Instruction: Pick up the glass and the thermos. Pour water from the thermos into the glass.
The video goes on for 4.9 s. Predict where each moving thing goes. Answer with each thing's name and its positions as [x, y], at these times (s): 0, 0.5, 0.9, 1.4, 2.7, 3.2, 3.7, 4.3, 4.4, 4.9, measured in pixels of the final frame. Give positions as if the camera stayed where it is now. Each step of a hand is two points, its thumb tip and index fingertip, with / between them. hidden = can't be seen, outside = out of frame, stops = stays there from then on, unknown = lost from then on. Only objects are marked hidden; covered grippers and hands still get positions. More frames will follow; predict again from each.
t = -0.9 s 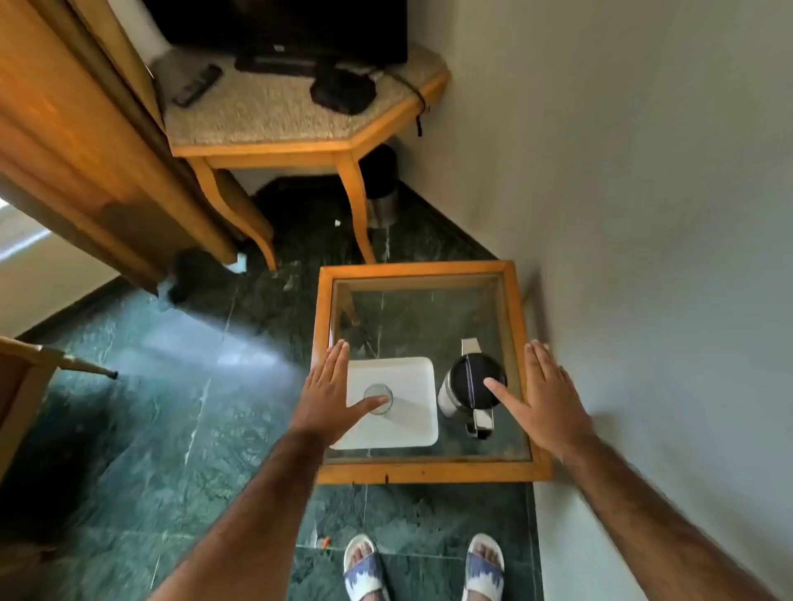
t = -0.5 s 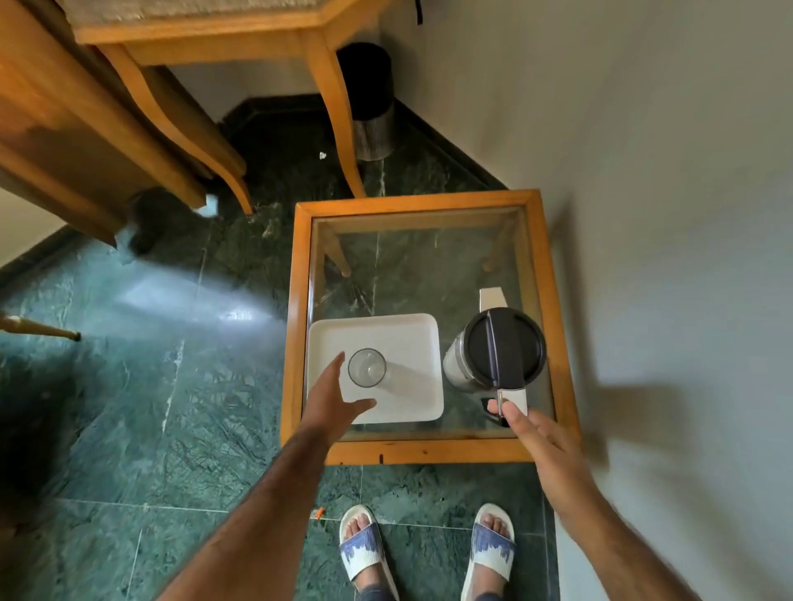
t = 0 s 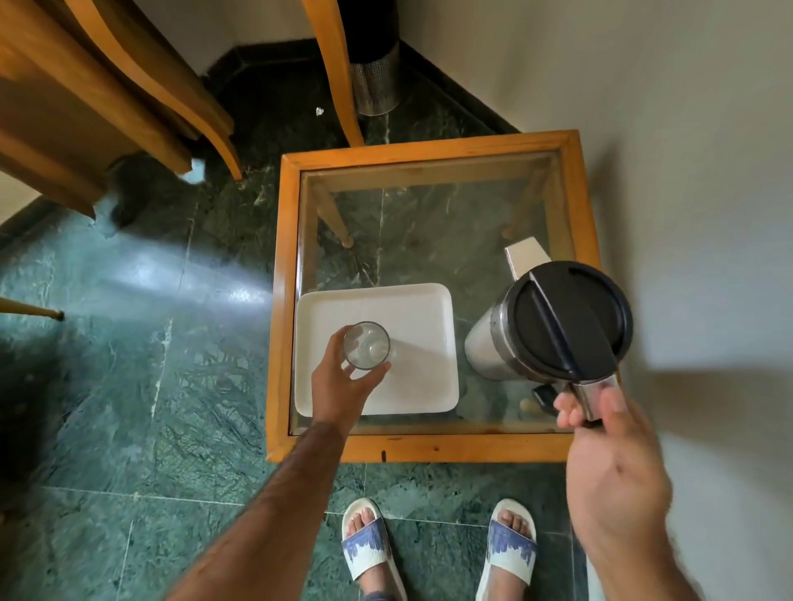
clear drinking glass: [367, 347] [358, 311] hidden hidden hidden hidden hidden hidden hidden hidden
steel thermos with black lid: [545, 330] [582, 310] hidden hidden hidden hidden hidden hidden hidden hidden
left hand: [390, 367]/[359, 332] [390, 340]/[357, 286] [430, 268]/[351, 103] unknown
right hand: [608, 391]/[579, 412] [705, 330]/[701, 368] unknown

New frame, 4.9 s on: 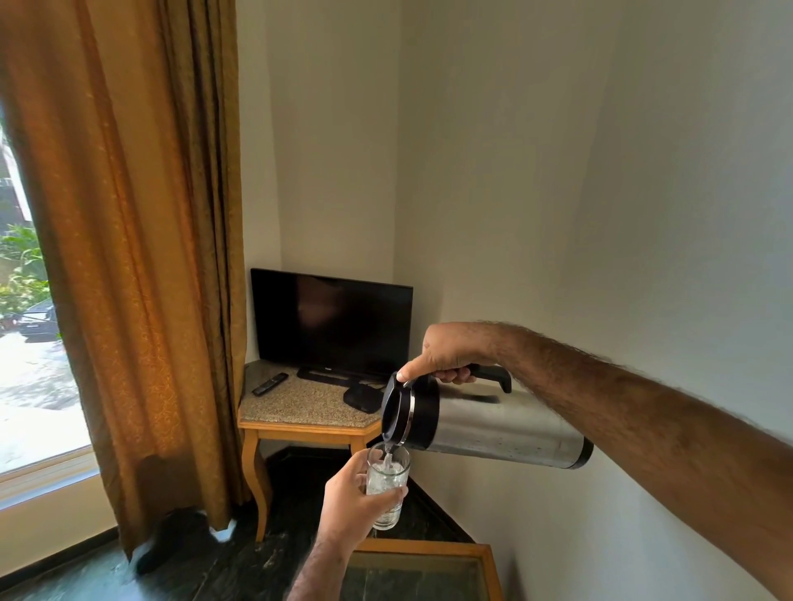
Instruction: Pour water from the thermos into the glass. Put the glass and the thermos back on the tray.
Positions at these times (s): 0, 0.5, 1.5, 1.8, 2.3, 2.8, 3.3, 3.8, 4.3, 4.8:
clear drinking glass: [387, 486] [384, 487] [383, 485] [382, 487] [381, 485] [375, 500] [365, 583] outside outside outside
steel thermos with black lid: [484, 424] [483, 425] [481, 429] [481, 433] [469, 451] [458, 493] [470, 546] outside outside outside
left hand: [404, 497]/[390, 464] [400, 499]/[386, 467] [402, 497]/[384, 462] [402, 496]/[383, 460] [401, 496]/[382, 458] [395, 517]/[371, 480] outside/[363, 566] outside outside outside
right hand: [398, 375]/[437, 377] [396, 377]/[435, 378] [398, 380]/[437, 383] [400, 382]/[439, 386] [415, 372]/[444, 397] [476, 423]/[478, 451] [508, 545]/[495, 551] outside outside outside

